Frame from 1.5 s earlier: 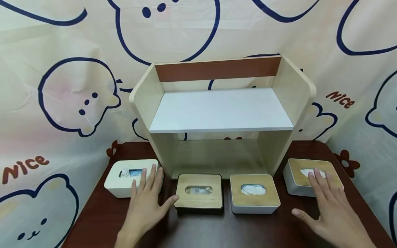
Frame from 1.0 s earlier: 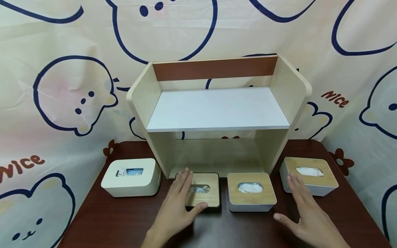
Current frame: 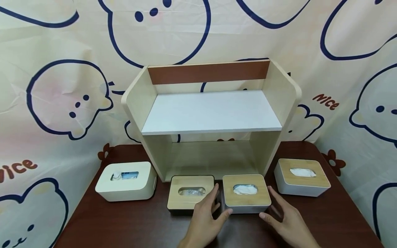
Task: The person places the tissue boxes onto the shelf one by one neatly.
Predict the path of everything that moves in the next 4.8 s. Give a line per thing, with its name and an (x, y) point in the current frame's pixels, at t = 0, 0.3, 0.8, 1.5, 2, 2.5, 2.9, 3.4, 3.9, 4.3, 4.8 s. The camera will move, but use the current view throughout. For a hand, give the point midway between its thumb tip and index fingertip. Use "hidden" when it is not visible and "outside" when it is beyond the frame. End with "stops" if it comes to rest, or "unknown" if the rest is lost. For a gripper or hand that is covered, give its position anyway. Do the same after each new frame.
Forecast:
white tissue box with bamboo lid: (246, 193) (246, 193) (246, 193) (244, 187) (238, 174) (236, 166) stops
left hand: (221, 195) (224, 198) (226, 197) (223, 190) (219, 177) (219, 168) (218, 164) (218, 164) (215, 162) (209, 161) (192, 172)
right hand: (259, 199) (258, 199) (259, 197) (259, 191) (252, 176) (248, 168) (248, 165) (249, 164) (251, 164) (252, 165) (241, 174)

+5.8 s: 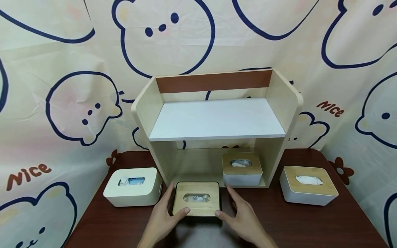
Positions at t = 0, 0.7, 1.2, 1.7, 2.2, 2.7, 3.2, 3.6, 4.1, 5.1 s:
black tissue box with wooden lid: (197, 201) (196, 201) (196, 201) (196, 201) (194, 200) (194, 191) (194, 184) (195, 180) (195, 176) (195, 171)
left hand: (178, 193) (177, 201) (176, 205) (174, 207) (174, 206) (172, 197) (173, 188) (173, 183) (173, 179) (173, 175)
right hand: (217, 197) (211, 204) (212, 206) (212, 208) (211, 207) (210, 197) (210, 187) (211, 183) (210, 178) (209, 175)

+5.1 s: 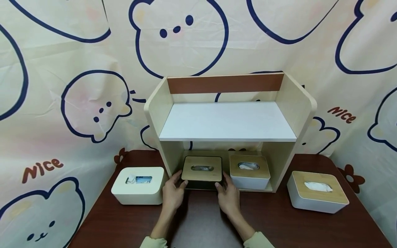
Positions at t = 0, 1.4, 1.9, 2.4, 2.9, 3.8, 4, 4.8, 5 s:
large cream tissue box: (139, 185) (139, 185) (139, 185) (139, 185) (139, 185) (138, 187) (137, 189) (152, 197) (164, 195)
left hand: (180, 175) (154, 195) (129, 198) (103, 196) (103, 190) (115, 193) (111, 196) (121, 211) (135, 207)
right hand: (216, 177) (200, 191) (187, 194) (169, 193) (156, 193) (154, 192) (154, 194) (174, 198) (186, 196)

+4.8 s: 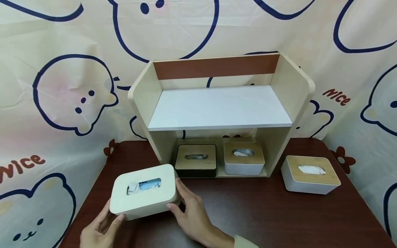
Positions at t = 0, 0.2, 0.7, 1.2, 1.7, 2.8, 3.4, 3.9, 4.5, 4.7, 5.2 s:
large cream tissue box: (145, 191) (157, 189) (186, 182) (210, 177) (231, 175) (256, 151) (261, 134) (260, 110) (254, 98) (251, 97) (251, 96)
left hand: (113, 206) (127, 201) (156, 192) (181, 185) (198, 180) (216, 154) (218, 137) (219, 116) (219, 98) (217, 96) (215, 95)
right hand: (167, 190) (179, 188) (209, 184) (234, 181) (256, 180) (288, 157) (295, 140) (295, 113) (283, 94) (279, 93) (278, 92)

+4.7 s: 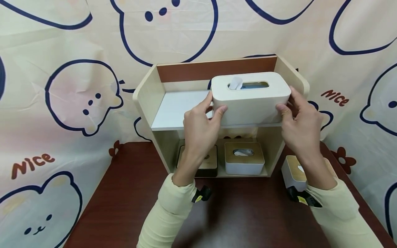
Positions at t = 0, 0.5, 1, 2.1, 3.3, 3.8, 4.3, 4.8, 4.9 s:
left hand: (216, 97) (215, 96) (210, 108) (209, 160) (271, 180) (286, 179) (288, 175) stops
right hand: (276, 93) (275, 93) (279, 103) (270, 163) (329, 189) (336, 187) (330, 182) (324, 179) (325, 179)

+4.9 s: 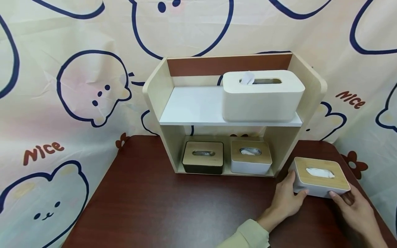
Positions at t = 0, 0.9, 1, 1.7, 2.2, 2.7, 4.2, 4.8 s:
white tissue box with bamboo lid: (319, 177) (312, 188) (310, 188) (284, 185) (254, 181) (226, 176) (187, 143) (183, 116)
left hand: (297, 178) (287, 186) (284, 187) (256, 185) (226, 184) (200, 183) (157, 150) (151, 122)
right hand: (334, 183) (333, 196) (331, 197) (305, 194) (269, 189) (243, 184) (210, 147) (207, 120)

